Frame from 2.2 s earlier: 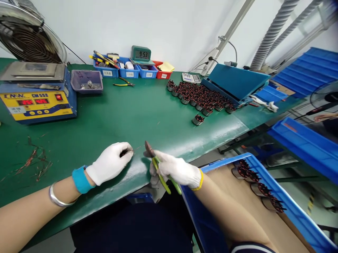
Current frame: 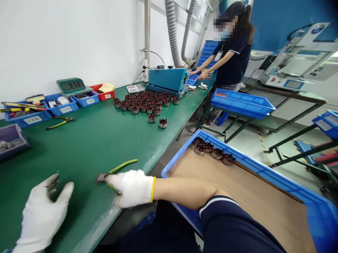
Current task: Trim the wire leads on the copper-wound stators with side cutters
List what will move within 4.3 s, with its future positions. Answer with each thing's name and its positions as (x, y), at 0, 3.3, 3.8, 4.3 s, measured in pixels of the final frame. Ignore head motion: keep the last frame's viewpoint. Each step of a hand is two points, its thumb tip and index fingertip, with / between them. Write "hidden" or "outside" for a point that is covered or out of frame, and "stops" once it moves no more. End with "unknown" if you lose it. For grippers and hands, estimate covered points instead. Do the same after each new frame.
green-handled side cutters: (114, 176) (119, 145) stops
right hand: (113, 203)/(99, 178) (193, 152)/(198, 140) (195, 147)/(199, 144) unknown

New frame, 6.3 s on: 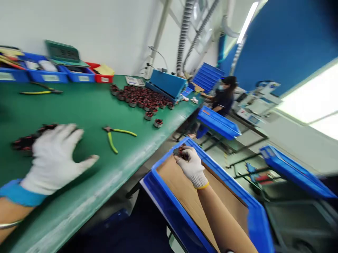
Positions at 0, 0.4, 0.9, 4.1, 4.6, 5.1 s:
copper-wound stator: (182, 153) (70, 177) (68, 178) (78, 182) hidden hidden
left hand: (94, 161)/(84, 135) (83, 196)/(67, 154) (79, 183)/(69, 147) (73, 185)/(70, 183) unknown
right hand: (174, 158)/(178, 157) (87, 191)/(85, 155) (94, 174)/(95, 174) unknown

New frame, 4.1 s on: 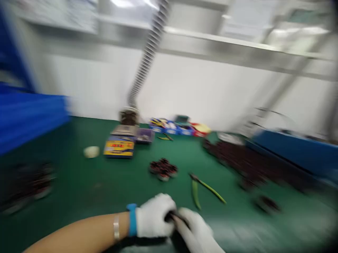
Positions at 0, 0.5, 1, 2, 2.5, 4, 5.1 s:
green-handled side cutters: (201, 186) (201, 186) (201, 186) (201, 186) (201, 186) (201, 186) (206, 216)
copper-wound stator: (170, 216) hidden hidden (177, 219) (181, 222) (172, 213) (170, 204)

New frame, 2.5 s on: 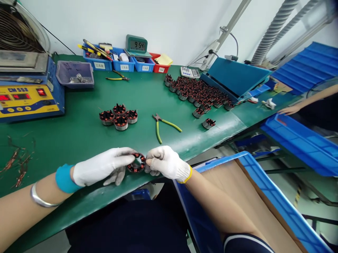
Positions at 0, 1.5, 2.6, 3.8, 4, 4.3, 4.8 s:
green-handled side cutters: (162, 124) (162, 124) (164, 147) (145, 174) (146, 174) (175, 145) (169, 138)
copper-wound stator: (136, 162) (128, 157) (123, 150) (123, 152) (118, 158) (145, 133) hidden
left hand: (136, 157)/(139, 156) (134, 163)/(133, 151) (131, 152)/(131, 155) (130, 155)/(131, 153) (124, 167)/(119, 152) (150, 143)/(144, 128) (131, 131)/(127, 126)
right hand: (147, 163)/(147, 168) (147, 157)/(148, 157) (162, 156)/(156, 139) (141, 185)/(138, 178) (141, 188)/(139, 179) (171, 154)/(172, 136) (170, 145)/(174, 132)

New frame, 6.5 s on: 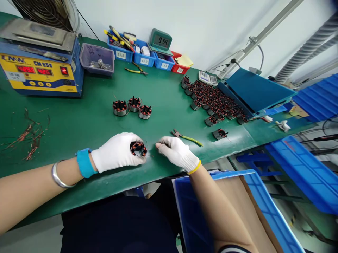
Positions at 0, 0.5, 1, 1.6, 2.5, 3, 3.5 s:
copper-wound stator: (138, 149) (138, 150) (137, 151) (137, 153) (139, 153) (137, 155) (139, 159)
left hand: (147, 158)/(144, 145) (144, 161)/(144, 128) (142, 162)/(143, 130) (140, 165)/(145, 132) (130, 154)/(131, 141) (144, 161)/(145, 152) (144, 160)/(146, 159)
right hand: (154, 146)/(156, 150) (143, 143)/(143, 142) (141, 144)/(142, 144) (140, 168)/(147, 142) (150, 158)/(148, 157) (152, 159)/(152, 162) (159, 155)/(158, 160)

